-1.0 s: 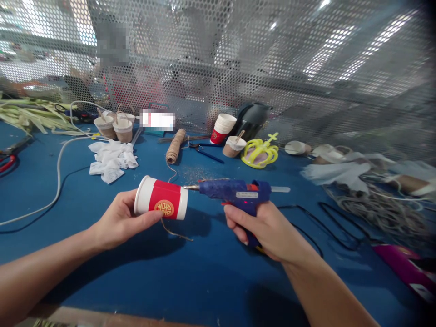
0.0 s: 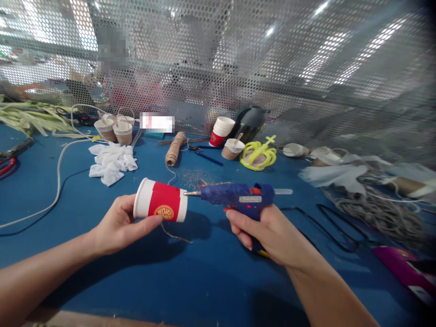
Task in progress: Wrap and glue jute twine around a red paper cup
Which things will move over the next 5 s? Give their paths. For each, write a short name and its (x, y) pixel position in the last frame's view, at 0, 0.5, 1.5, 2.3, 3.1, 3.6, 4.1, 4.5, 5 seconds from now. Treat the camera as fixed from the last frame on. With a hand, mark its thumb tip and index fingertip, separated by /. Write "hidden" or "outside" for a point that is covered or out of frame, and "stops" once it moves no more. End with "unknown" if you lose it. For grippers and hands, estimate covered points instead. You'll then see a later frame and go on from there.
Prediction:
blue hot glue gun: (238, 197) (237, 197) (237, 194) (237, 194) (230, 202) (231, 203) (234, 199) (237, 193) (232, 198)
left hand: (161, 219)/(164, 212) (158, 219)/(167, 215) (159, 221)/(167, 217) (160, 218)/(166, 213) (159, 205)/(161, 196) (159, 205)/(160, 195) (162, 212)/(164, 202) (164, 217)/(165, 209) (162, 210)/(165, 200)
right hand: (225, 209)/(237, 230) (226, 213)/(237, 227) (225, 207)/(237, 230) (224, 207)/(235, 230) (218, 215)/(227, 228) (218, 219)/(229, 232) (222, 212)/(232, 230) (223, 205)/(233, 229) (221, 211)/(230, 231)

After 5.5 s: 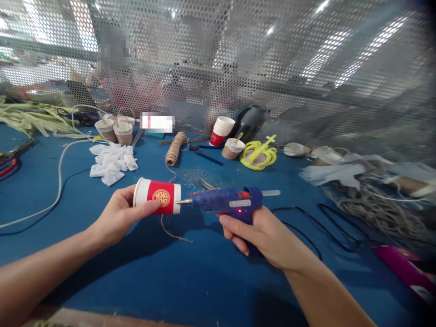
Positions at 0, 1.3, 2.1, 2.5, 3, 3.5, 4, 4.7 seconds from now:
red and white paper cup with gold emblem: (158, 197) (164, 198) (145, 173) (143, 175) (161, 205) (173, 210) stops
blue hot glue gun: (230, 201) (236, 190) (233, 185) stops
strand of jute twine: (173, 236) (173, 236) (173, 236) (173, 236) (200, 222) (205, 230) (186, 221) (186, 217)
left hand: (160, 201)/(161, 194) (163, 218)/(165, 210) (139, 172)/(141, 167) (138, 168)/(140, 165) (165, 188)/(163, 193) (180, 198)/(176, 191) (176, 198)/(178, 202) (172, 212)/(176, 211)
right hand: (217, 217)/(228, 231) (223, 199)/(224, 216) unknown

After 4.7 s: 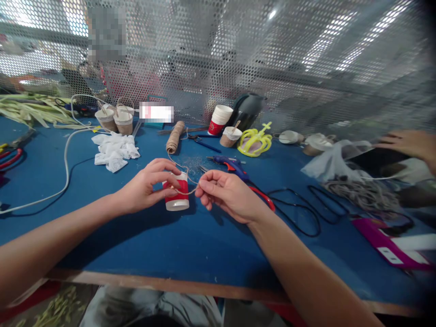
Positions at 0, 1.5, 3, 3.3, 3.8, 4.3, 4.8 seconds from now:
strand of jute twine: (190, 193) (188, 207) (186, 203) stops
left hand: (176, 191)/(180, 190) (173, 208)/(176, 212) (168, 204)/(161, 211) (166, 202)/(161, 208) stops
right hand: (198, 184)/(202, 185) (196, 201)/(199, 202) (191, 202)/(195, 208) (191, 201)/(194, 208) (190, 203)/(193, 209) stops

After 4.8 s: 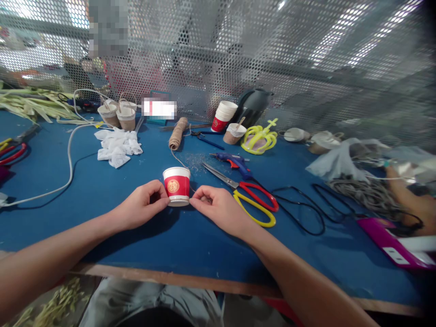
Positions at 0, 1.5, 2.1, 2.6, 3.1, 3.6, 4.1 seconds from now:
red and white paper cup with gold emblem: (177, 186) (177, 186) (179, 187) (180, 186) (179, 185) (176, 181) (171, 179)
strand of jute twine: (187, 201) (188, 201) (189, 200) (192, 197) (194, 189) (198, 170) (190, 167)
left hand: (169, 200)/(163, 202) (172, 199)/(162, 204) (175, 199)/(162, 201) (173, 200)/(161, 197) (185, 181)/(182, 182) (173, 184)/(176, 179) (169, 174)/(171, 172)
right hand: (192, 200)/(195, 206) (193, 201)/(194, 207) (195, 201)/(194, 194) (197, 199)/(191, 185) (202, 188)/(196, 174) (204, 181)/(200, 183) (241, 170)/(240, 169)

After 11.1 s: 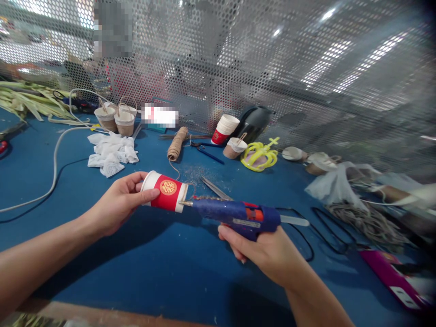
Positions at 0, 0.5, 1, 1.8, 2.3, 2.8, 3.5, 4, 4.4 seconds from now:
red and white paper cup with gold emblem: (165, 192) (165, 191) (160, 190) (167, 194) (170, 214) (174, 219) (171, 223) (172, 224) (175, 215)
blue hot glue gun: (240, 214) (240, 215) (245, 164) (227, 181) stops
strand of jute twine: (191, 186) (190, 186) (184, 179) (200, 179) (199, 201) (197, 210) (194, 213) (194, 215) (196, 209)
left hand: (161, 190)/(160, 180) (159, 187)/(160, 181) (158, 190)/(158, 183) (164, 208)/(167, 186) (183, 220)/(184, 212) (185, 222)/(182, 221) (181, 223)/(178, 226) (182, 232)/(183, 234) (182, 226)/(182, 217)
right hand: (220, 224)/(226, 238) (218, 229)/(222, 239) (233, 171)/(236, 178) (211, 177)/(209, 190) (196, 205)/(198, 212) (197, 207)/(196, 212) (194, 208)/(196, 216) (191, 214)/(197, 213) (192, 207)/(197, 200)

